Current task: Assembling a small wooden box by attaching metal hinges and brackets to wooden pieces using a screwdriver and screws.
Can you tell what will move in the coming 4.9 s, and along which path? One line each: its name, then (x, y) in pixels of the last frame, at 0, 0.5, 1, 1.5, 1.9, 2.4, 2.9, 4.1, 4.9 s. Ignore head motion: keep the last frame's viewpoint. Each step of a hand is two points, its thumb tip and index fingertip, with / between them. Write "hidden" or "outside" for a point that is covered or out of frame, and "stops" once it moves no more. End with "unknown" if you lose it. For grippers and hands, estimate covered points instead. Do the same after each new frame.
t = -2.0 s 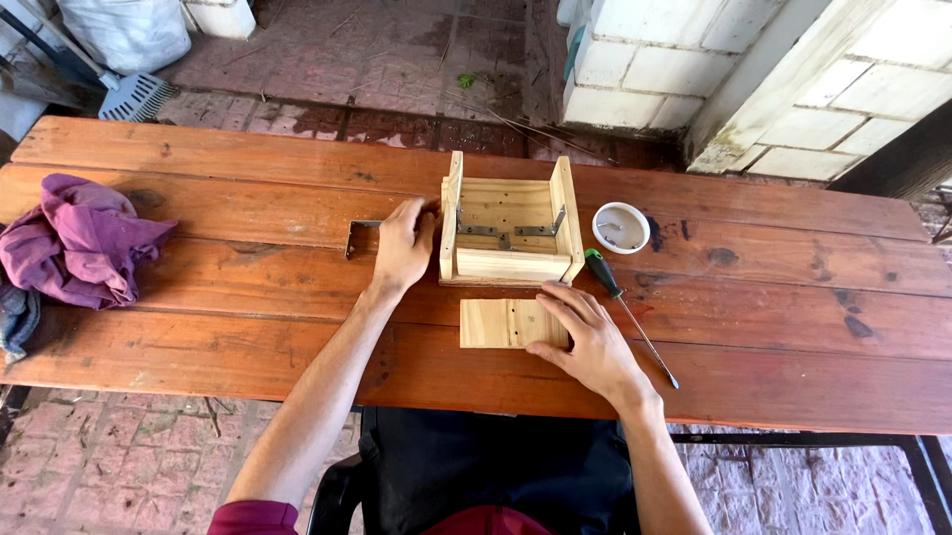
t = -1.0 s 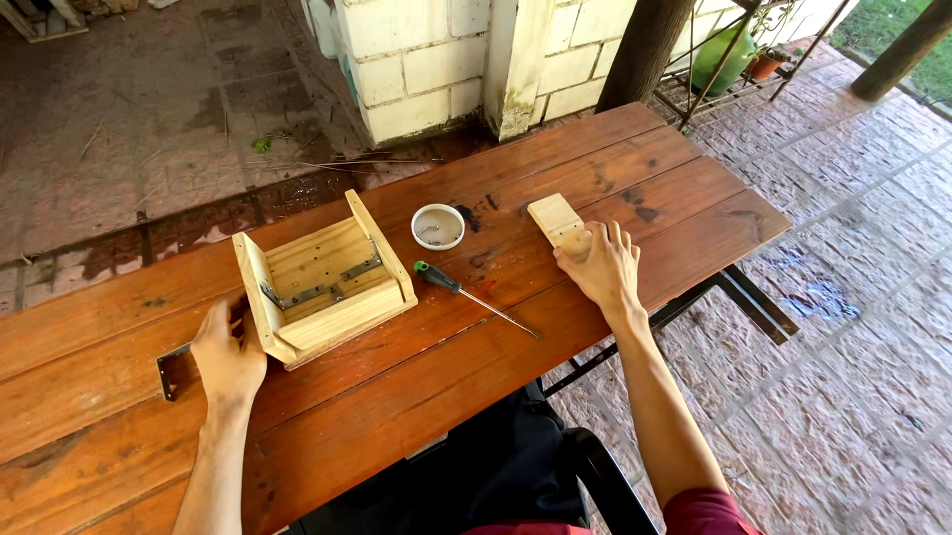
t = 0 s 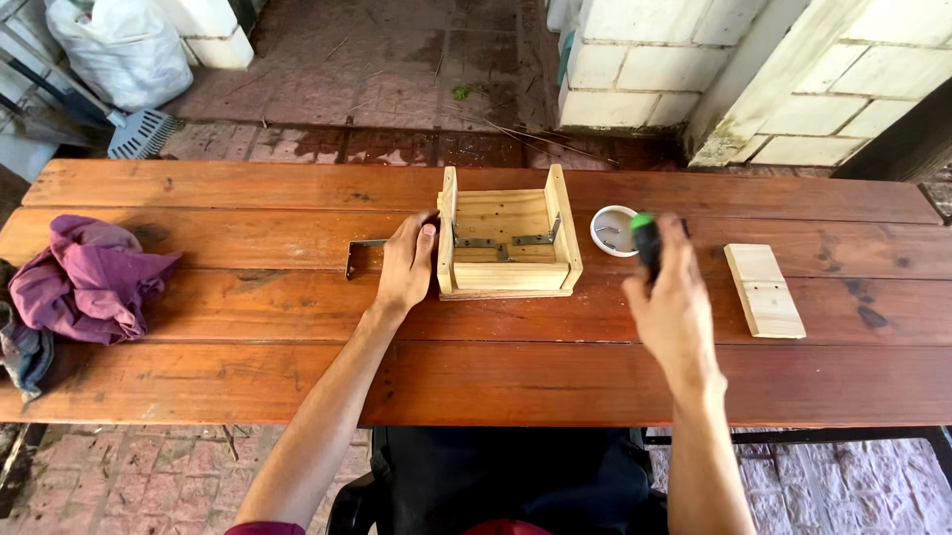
green and black screwdriver: (647, 250) (520, 163) (552, 205) stops
left hand: (425, 224)/(439, 212) (428, 228)/(431, 196) (439, 230)/(441, 197) (443, 233)/(445, 199) (444, 232)/(447, 198) (443, 232)/(445, 197) (447, 229)/(449, 193) (451, 229)/(450, 196) (444, 230)/(441, 196)
right hand: (642, 285)/(664, 228) (534, 162)/(554, 96) (584, 179)/(604, 176) (584, 174)/(604, 180) (588, 172)/(606, 179) (586, 172)/(603, 180) (617, 169)/(590, 209) (612, 183)/(597, 197) (605, 188)/(585, 180)

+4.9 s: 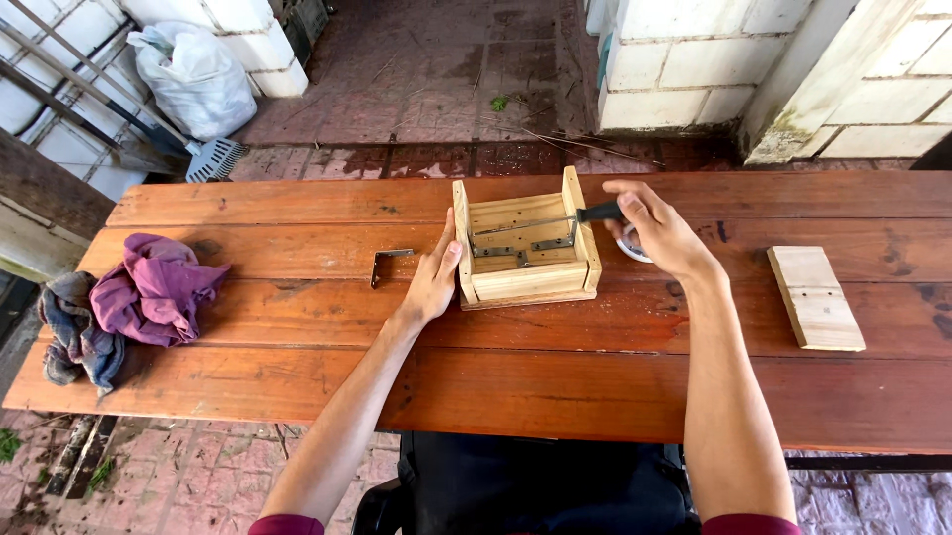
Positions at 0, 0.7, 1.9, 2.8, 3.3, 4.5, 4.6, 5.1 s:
green and black screwdriver: (568, 218) (570, 221) (571, 222) (573, 226) (599, 157) (587, 221) (569, 235) (570, 229)
right hand: (623, 196)/(603, 189) (619, 211)/(609, 185) (617, 219)/(609, 213) (604, 235)/(601, 208) (598, 194)/(603, 211) (608, 192)/(609, 220) (600, 200)/(602, 228) (611, 200)/(605, 227)

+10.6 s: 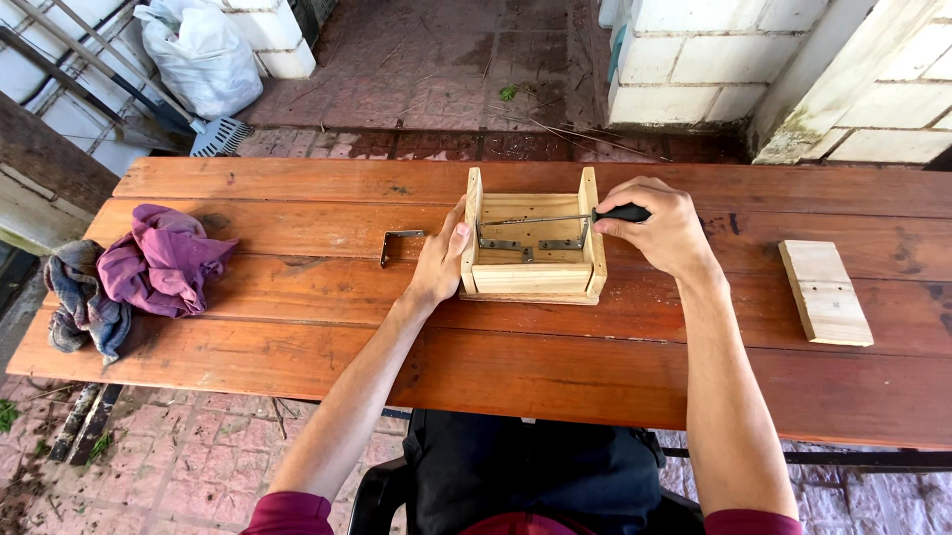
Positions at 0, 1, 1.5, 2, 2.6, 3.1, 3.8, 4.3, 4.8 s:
green and black screwdriver: (577, 217) (683, 302) stops
small metal screw: hidden (477, 231) (482, 223) (476, 222) (480, 223) hidden hidden hidden (675, 187)
right hand: (594, 224)/(599, 209) (623, 250)/(632, 246) (486, 231)/(488, 235) (485, 231)/(490, 236) (484, 231)/(489, 227) (487, 233)/(489, 231) (484, 230)/(486, 225) (495, 228)/(497, 228) (677, 191)/(676, 182)

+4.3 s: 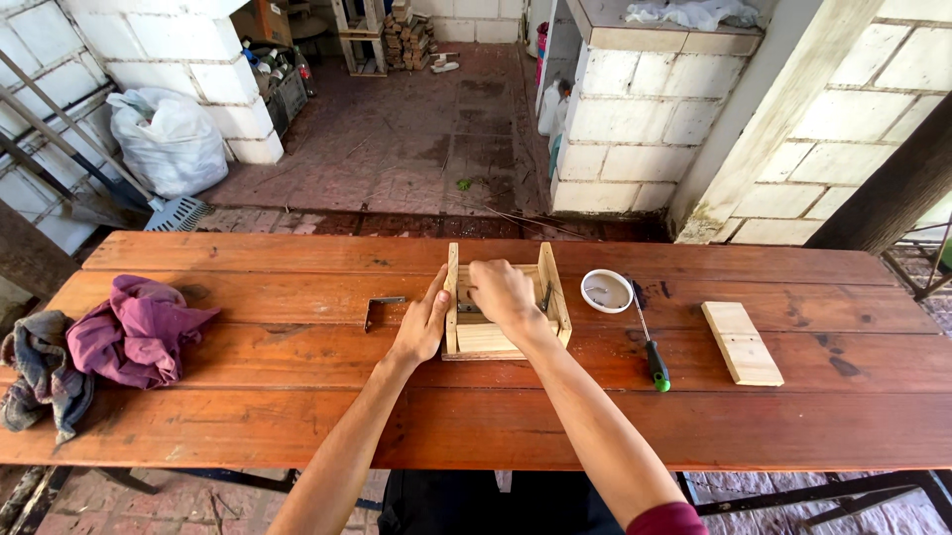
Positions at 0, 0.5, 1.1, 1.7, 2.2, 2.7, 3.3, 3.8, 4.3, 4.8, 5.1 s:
green and black screwdriver: (647, 337) (647, 337) (647, 337) (644, 330) (577, 292) (519, 289) (516, 289) (519, 288) (526, 290) stops
small metal screw: hidden (623, 257) (634, 279) hidden hidden hidden hidden hidden hidden hidden hidden
right hand: (475, 294)/(476, 294) (624, 261)/(623, 253) (633, 271)/(638, 269) (640, 339)/(655, 329) (596, 310)/(592, 299) (533, 295)/(532, 295) (533, 297)/(530, 296) (537, 296)/(534, 292) (601, 250)/(585, 275) (576, 262)/(588, 292) (575, 253)/(583, 280)

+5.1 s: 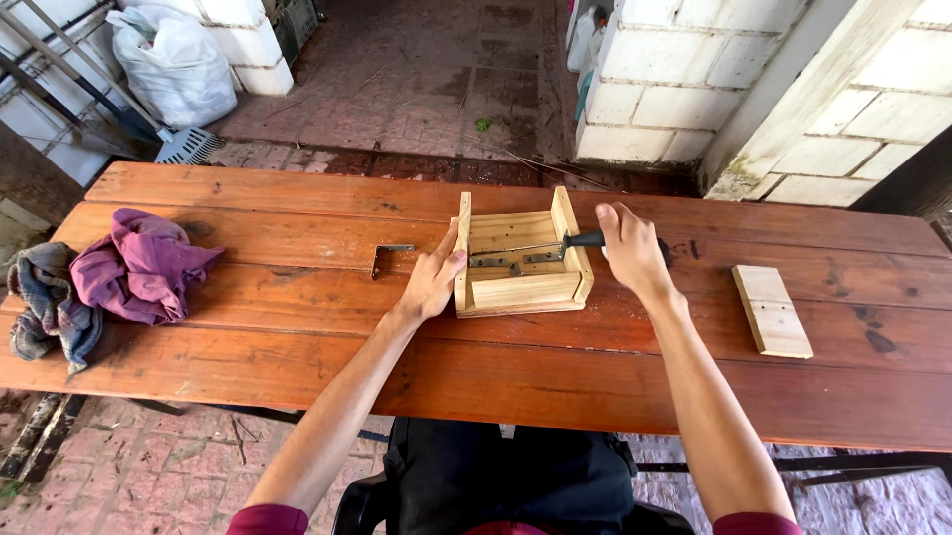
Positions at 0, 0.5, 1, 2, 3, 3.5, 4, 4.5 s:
right hand: (603, 206)/(608, 236) (598, 204)/(604, 238) (595, 207)/(595, 233) (600, 195)/(590, 230) (591, 200)/(599, 231) (599, 208)/(599, 234) (597, 196)/(608, 231) (602, 232)/(607, 238)

